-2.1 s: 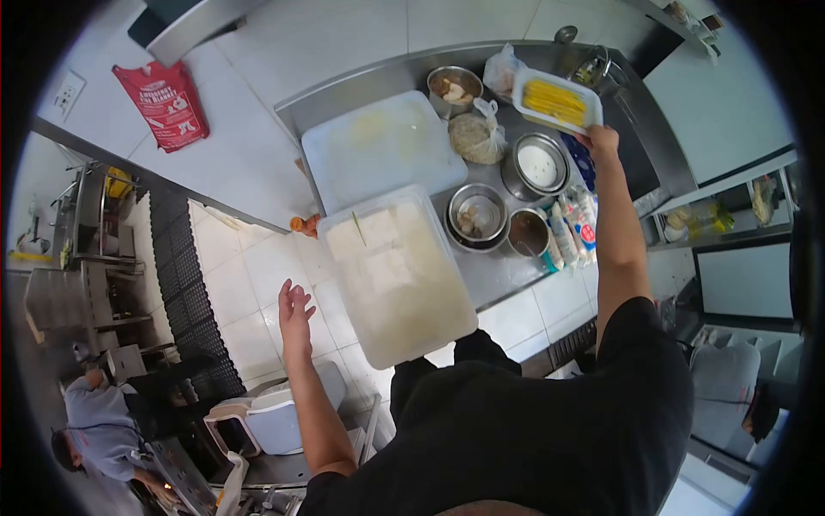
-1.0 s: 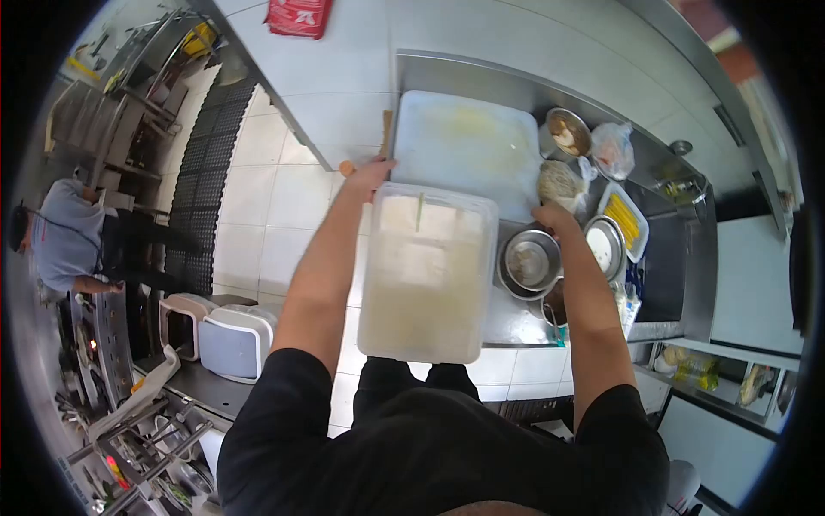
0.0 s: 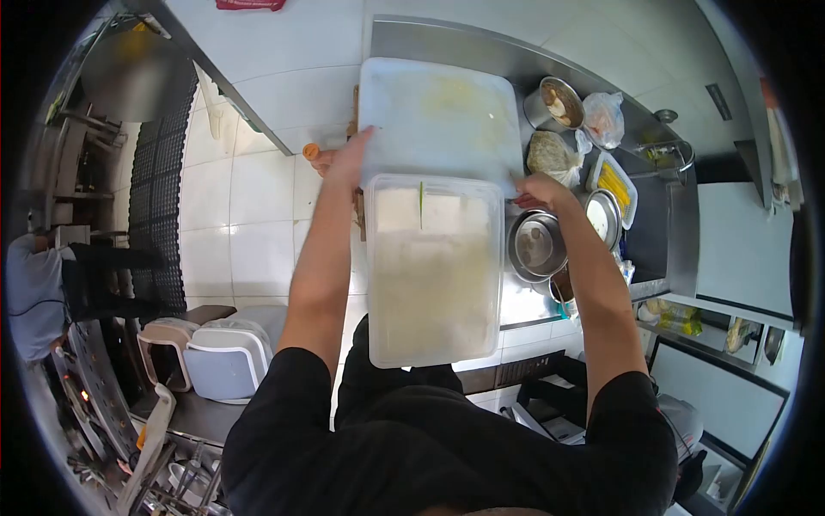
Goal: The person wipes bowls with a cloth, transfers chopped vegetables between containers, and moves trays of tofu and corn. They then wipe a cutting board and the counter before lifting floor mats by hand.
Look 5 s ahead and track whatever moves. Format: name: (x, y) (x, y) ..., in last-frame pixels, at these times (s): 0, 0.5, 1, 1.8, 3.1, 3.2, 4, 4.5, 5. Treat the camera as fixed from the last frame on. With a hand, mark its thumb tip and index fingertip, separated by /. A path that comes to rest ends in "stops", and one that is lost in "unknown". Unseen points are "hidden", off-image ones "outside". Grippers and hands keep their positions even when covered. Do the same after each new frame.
white cutting board with yellow stain: (441, 124) (388, 121) (361, 96) (215, 362) outside outside outside outside outside
left hand: (377, 130)/(381, 133) (320, 120)/(332, 125) (280, 117)/(288, 109) (212, 410)/(212, 395) outside outside outside outside outside
right hand: (514, 187)/(516, 191) (473, 176)/(474, 182) (451, 166)/(448, 171) (234, 377)/(207, 337) outside outside outside outside outside

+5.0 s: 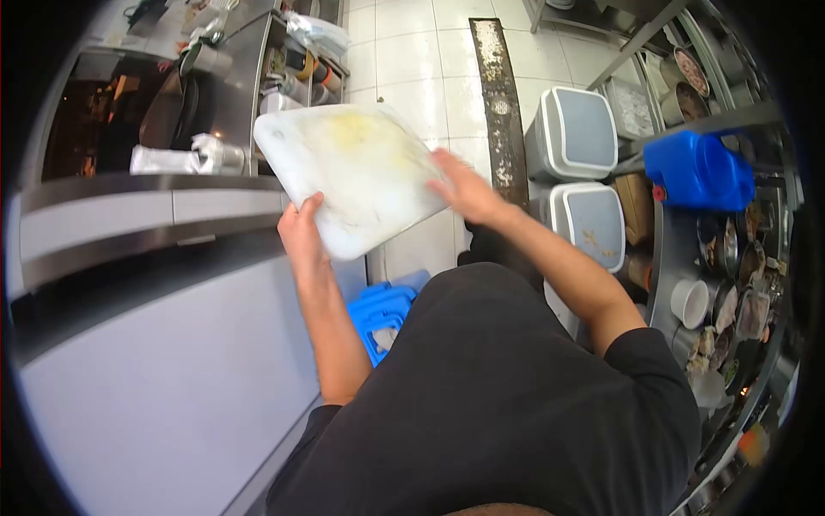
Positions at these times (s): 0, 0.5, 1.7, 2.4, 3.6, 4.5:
white cutting board with yellow stain: (352, 174) (333, 23) outside hidden hidden hidden
left hand: (316, 194)/(317, 187) (288, 72)/(290, 74) outside unknown
right hand: (431, 184)/(435, 155) (453, 66)/(469, 72) outside outside outside outside

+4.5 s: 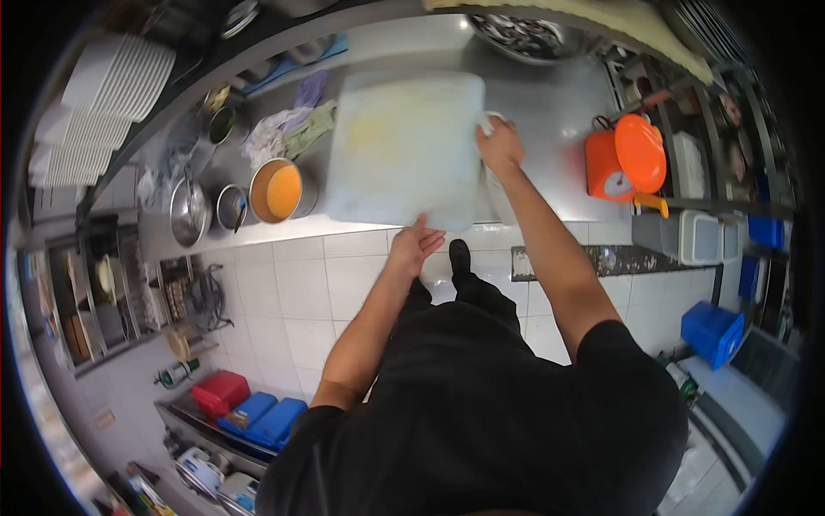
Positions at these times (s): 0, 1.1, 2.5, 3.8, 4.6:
crumpled white cloth: (494, 125) (411, 226) (372, 141) stops
left hand: (421, 213)/(432, 225) (403, 225)/(421, 220) (447, 203)/(419, 178) (686, 83)/(671, 81) (667, 75)/(674, 86)
right hand: (479, 127)/(490, 118) (406, 292)/(420, 248) (546, 250)/(546, 256) (668, 163)/(662, 167) (644, 108)/(643, 114)

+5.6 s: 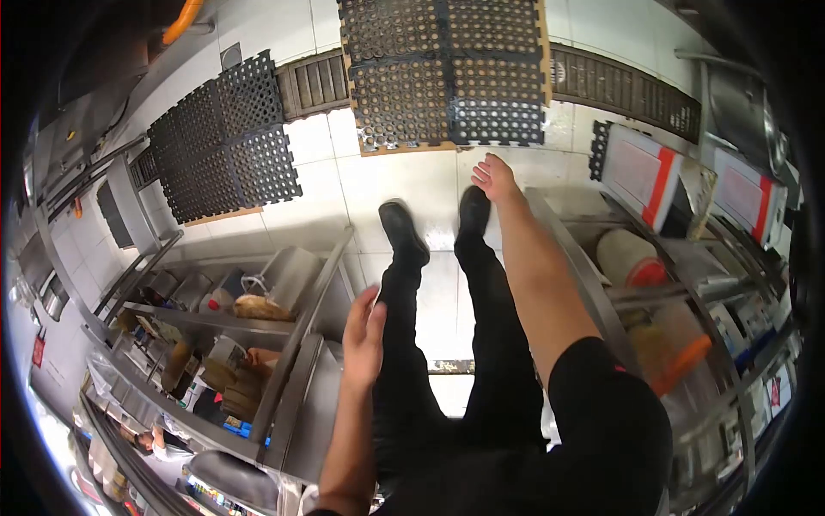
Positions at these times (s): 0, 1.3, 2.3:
black perforated rubber floor mat: (445, 67) (452, 47) (462, 365)
left hand: (380, 307)/(376, 289) (394, 296)/(392, 285) (325, 433)/(325, 416)
right hand: (486, 154)/(485, 157) (480, 93)/(482, 97) (469, 431)/(492, 407)

